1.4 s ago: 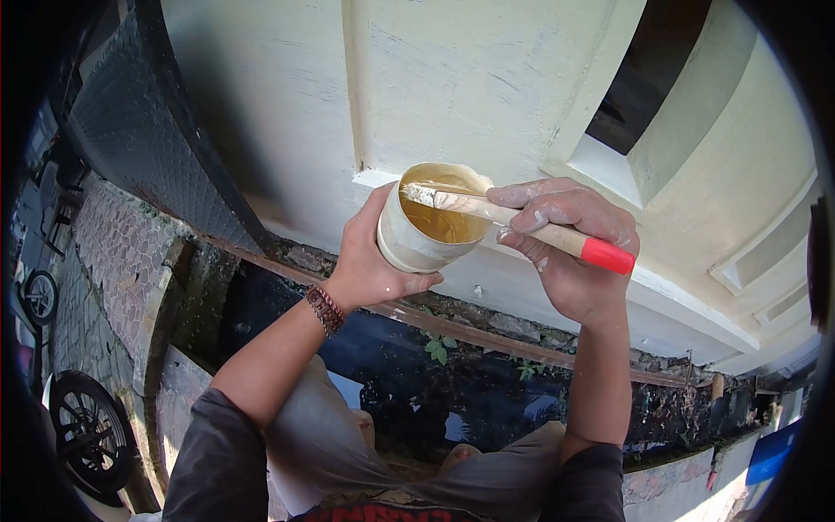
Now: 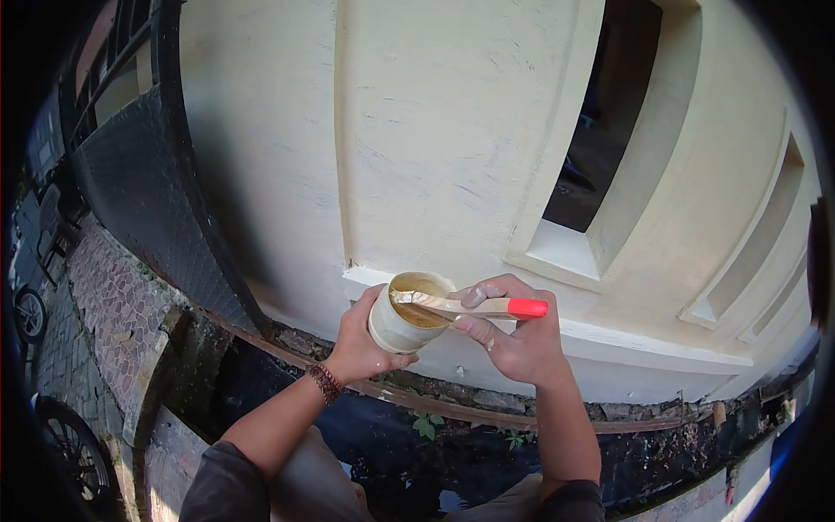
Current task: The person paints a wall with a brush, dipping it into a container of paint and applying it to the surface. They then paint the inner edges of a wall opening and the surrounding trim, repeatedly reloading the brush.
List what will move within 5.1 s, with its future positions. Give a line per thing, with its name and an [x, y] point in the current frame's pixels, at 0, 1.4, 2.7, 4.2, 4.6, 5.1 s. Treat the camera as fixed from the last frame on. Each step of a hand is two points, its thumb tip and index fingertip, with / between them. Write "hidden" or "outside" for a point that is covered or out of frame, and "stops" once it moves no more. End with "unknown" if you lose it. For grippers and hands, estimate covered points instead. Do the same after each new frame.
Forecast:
cream plastic paint container: [410, 313] [416, 332] [403, 307] [402, 322] [402, 311] [415, 301]
wooden paintbrush with red tip: [451, 307] [462, 310] [442, 316] [450, 299] [521, 266] [696, 197]
left hand: [418, 357]/[399, 288] [420, 373]/[410, 305] [419, 360]/[408, 290] [405, 362]/[397, 290] [415, 360]/[399, 285] [430, 354]/[399, 276]
right hand: [457, 325]/[465, 300] [466, 306]/[470, 284] [432, 336]/[427, 318] [460, 287]/[465, 265] [530, 267]/[543, 239] [715, 208]/[715, 209]

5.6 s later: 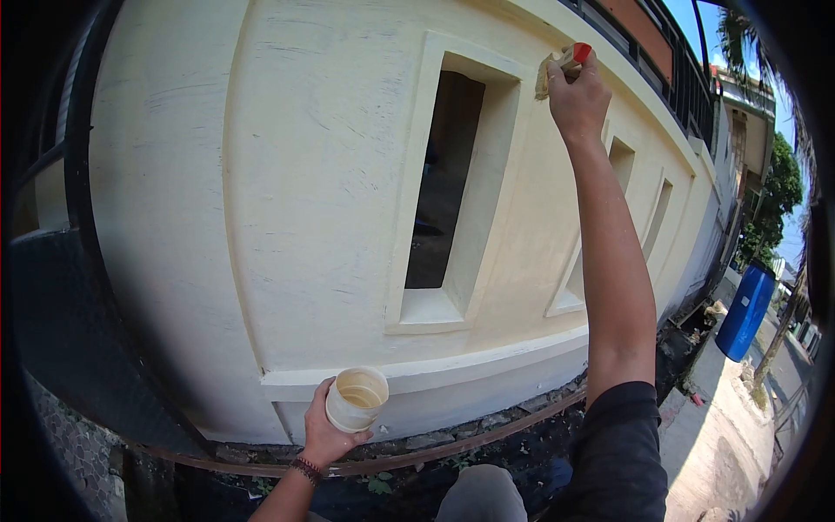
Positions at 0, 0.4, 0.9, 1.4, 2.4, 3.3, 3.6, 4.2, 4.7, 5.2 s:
wooden paintbrush with red tip: [564, 67] [560, 69] [513, 48] [549, 64] [555, 64] [535, 60] [459, 41] [443, 48] [450, 52] [465, 48]
right hand: [553, 65]/[569, 51] [560, 64]/[582, 58] [520, 39]/[533, 38] [542, 59]/[558, 48] [544, 54]/[561, 52] [527, 52]/[536, 46] [456, 46]/[461, 35] [437, 57]/[435, 46] [452, 65]/[444, 50] [457, 51]/[462, 40]

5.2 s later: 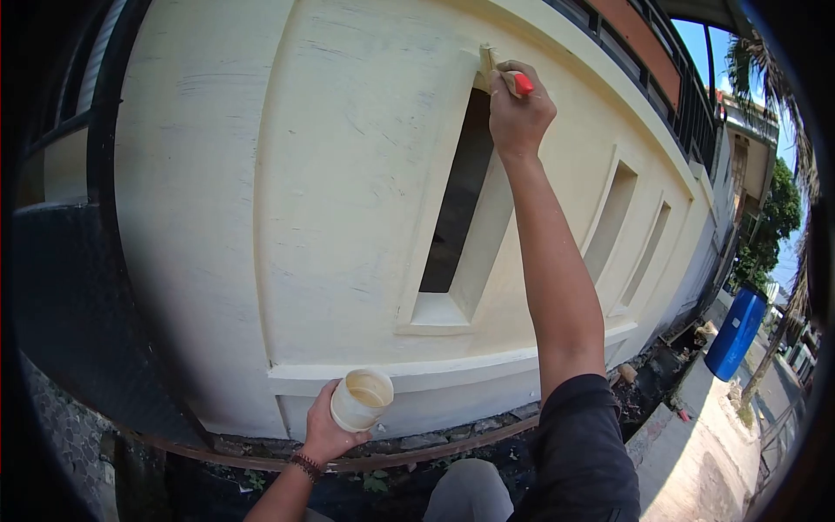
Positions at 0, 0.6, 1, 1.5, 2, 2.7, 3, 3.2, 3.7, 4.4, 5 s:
cream plastic paint container: [361, 399] [362, 401] [354, 402] [340, 395] [352, 394] stops
wooden paintbrush with red tip: [504, 76] [532, 128] [528, 177] [537, 234] [544, 190] [468, 85] [465, 85] [483, 86] [471, 96] [477, 111] [466, 131]
right hand: [496, 78]/[501, 68] [548, 128]/[550, 131] [544, 173]/[538, 176] [554, 216]/[548, 211] [554, 183]/[556, 181] [470, 98]/[466, 79] [466, 96]/[461, 79] [475, 97]/[470, 81] [474, 107]/[468, 89] [477, 124]/[471, 111] [464, 147]/[458, 132]

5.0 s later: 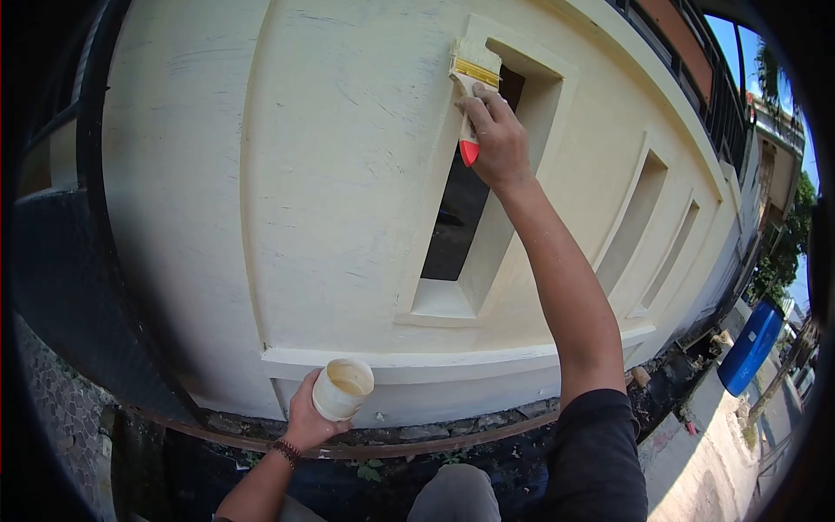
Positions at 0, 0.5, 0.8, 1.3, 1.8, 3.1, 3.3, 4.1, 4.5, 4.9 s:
wooden paintbrush with red tip: [472, 100] [480, 90] [445, 226] [443, 238] [449, 176] [421, 295] [450, 247] [420, 283] [453, 330] [425, 305]
right hand: [470, 119]/[462, 101] [478, 118]/[472, 96] [445, 249]/[437, 235] [442, 264]/[435, 250] [446, 203]/[439, 188] [425, 314]/[419, 305] [444, 274]/[439, 261] [419, 309]/[412, 298] [456, 331]/[461, 325] [425, 313]/[426, 306]

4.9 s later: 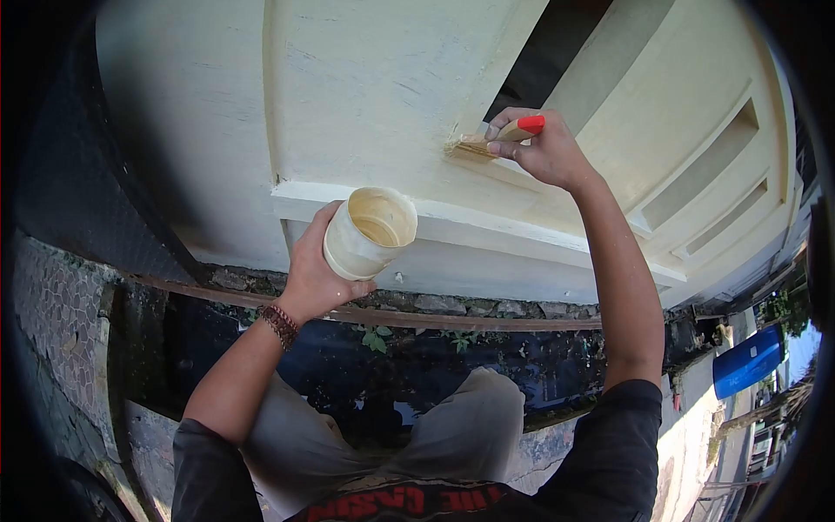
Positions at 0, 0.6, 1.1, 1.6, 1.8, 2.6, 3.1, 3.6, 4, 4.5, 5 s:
wooden paintbrush with red tip: [496, 137] [507, 141] [488, 133] [533, 80] [542, 94] [577, 30] [522, 95] [567, 52] [567, 40] [604, 20] [580, 42]
right hand: [494, 147]/[497, 139] [499, 147]/[504, 137] [487, 141]/[486, 130] [530, 84]/[534, 75] [535, 91]/[540, 80] [571, 29]/[578, 19] [518, 125]/[515, 114] [565, 55]/[567, 46] [554, 51]/[561, 37] [606, 19]/[614, 14] [573, 41]/[581, 31]

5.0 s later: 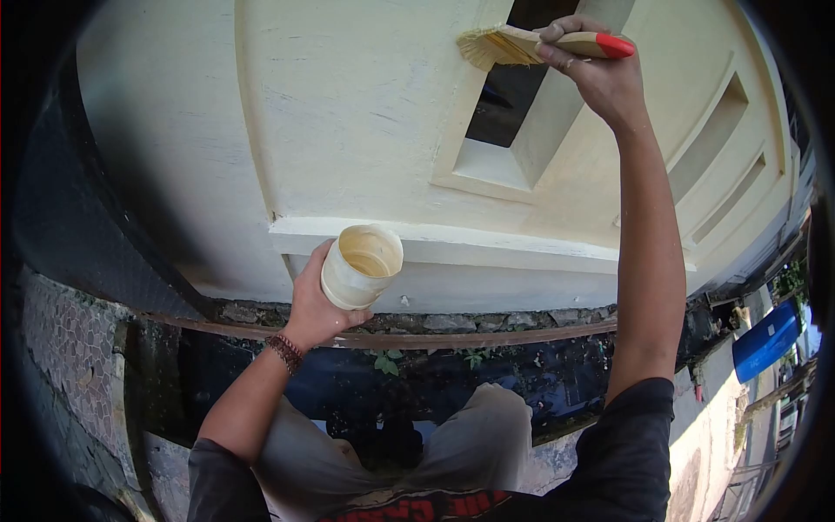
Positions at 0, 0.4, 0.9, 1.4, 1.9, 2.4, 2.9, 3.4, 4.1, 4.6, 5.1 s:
cream plastic paint container: [360, 266] [352, 260] [334, 265] [284, 290] [281, 296] [277, 295] [276, 297] [270, 296] [288, 290] [297, 284] [344, 272]
wooden paintbrush with red tip: [545, 46] [622, 140] [552, 279] [487, 247] [462, 240] [453, 237] [447, 236] [408, 244] [521, 247] [497, 252] [490, 262]
left hand: [372, 314]/[343, 243] [371, 309]/[338, 239] [362, 315]/[329, 258] [313, 335]/[276, 282] [311, 342]/[276, 291] [308, 339]/[278, 291] [308, 341]/[280, 297] [301, 340]/[271, 292] [318, 337]/[283, 285] [326, 329]/[291, 279] [371, 316]/[336, 256]
right hand: [538, 46]/[545, 34] [638, 151]/[646, 143] [556, 287]/[562, 284] [489, 254]/[499, 252] [454, 243]/[469, 244] [438, 233]/[455, 234] [430, 231]/[448, 233] [406, 246]/[420, 246] [512, 248]/[519, 240] [486, 263]/[494, 256] [488, 272]/[494, 262]

